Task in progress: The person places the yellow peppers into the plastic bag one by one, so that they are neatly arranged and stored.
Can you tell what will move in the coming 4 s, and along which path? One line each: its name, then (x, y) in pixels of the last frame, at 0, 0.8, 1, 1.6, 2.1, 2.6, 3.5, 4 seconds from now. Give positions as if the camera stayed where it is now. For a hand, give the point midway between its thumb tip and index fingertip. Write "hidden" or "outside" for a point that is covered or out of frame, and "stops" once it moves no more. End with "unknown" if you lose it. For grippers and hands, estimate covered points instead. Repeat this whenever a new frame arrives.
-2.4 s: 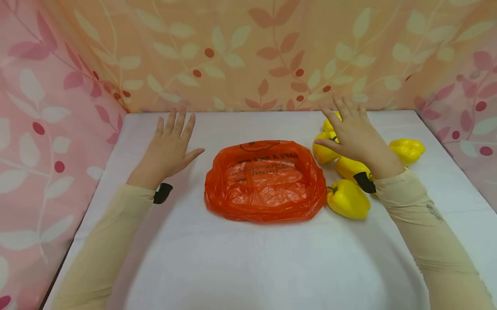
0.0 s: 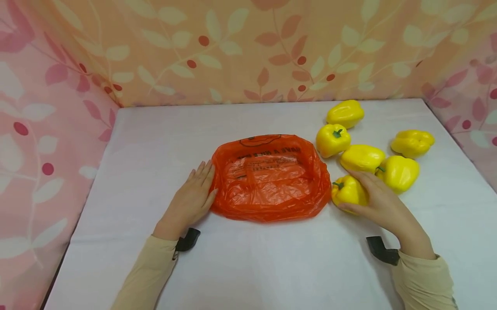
yellow bell pepper: (349, 193) (349, 188) (349, 189) (351, 188) (351, 189) (349, 187) (346, 184) (319, 167)
right hand: (343, 187) (346, 184) (346, 184) (348, 185) (348, 184) (348, 184) (345, 180) (322, 164)

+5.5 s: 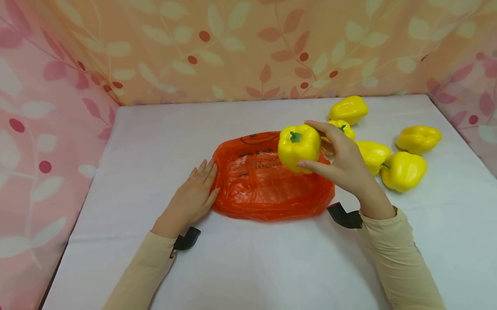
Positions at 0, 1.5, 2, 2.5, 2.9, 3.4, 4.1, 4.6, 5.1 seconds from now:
yellow bell pepper: (299, 148) (258, 152) (247, 152) (244, 151) (238, 158) stops
right hand: (303, 144) (261, 149) (249, 147) (246, 148) (239, 154) (239, 155) (239, 153) (243, 152) (267, 150)

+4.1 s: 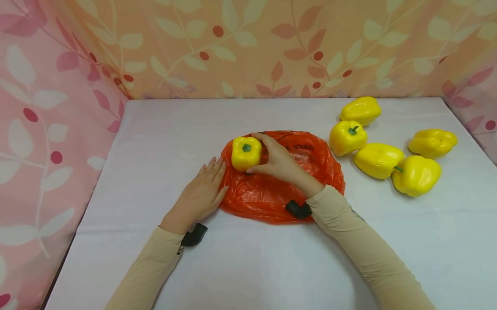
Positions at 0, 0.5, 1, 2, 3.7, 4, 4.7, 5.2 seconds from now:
yellow bell pepper: (417, 175) (417, 175) (417, 175) (417, 175) hidden hidden (418, 179) (431, 169)
right hand: (248, 151) (253, 150) (278, 149) (398, 143) unknown

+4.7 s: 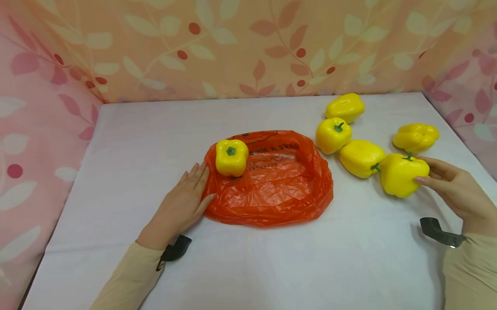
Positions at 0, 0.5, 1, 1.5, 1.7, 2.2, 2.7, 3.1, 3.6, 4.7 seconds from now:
yellow bell pepper: (404, 175) (416, 164) (424, 156) (422, 150) (420, 148) (404, 148) (383, 146) (356, 146) (326, 146) (272, 170)
right hand: (416, 166) (435, 159) (442, 151) (440, 143) (437, 143) (422, 141) (400, 141) (371, 140) (340, 143) (282, 168)

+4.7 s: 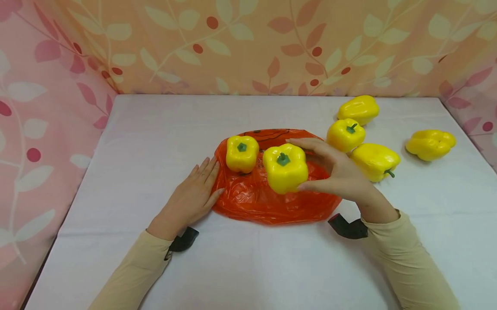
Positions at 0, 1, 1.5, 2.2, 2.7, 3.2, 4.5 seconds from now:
yellow bell pepper: (285, 168) (261, 184) (255, 185) (255, 186) (249, 186) stops
right hand: (294, 166) (267, 182) (262, 185) (262, 186) (258, 185) (257, 185) (262, 181)

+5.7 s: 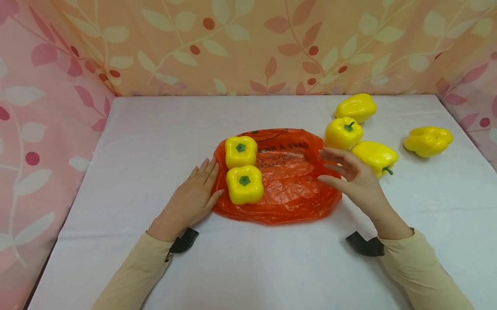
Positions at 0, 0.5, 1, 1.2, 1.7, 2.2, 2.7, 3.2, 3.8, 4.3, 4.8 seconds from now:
yellow bell pepper: (374, 158) (374, 158) (374, 158) (374, 158) (374, 158) (374, 158) (374, 158) (373, 157) (374, 158) (377, 158) (388, 158)
right hand: (322, 164) (356, 164) (380, 157) (391, 155) (402, 154) (397, 157) (389, 158) (383, 161) (383, 163) (385, 161) (400, 157)

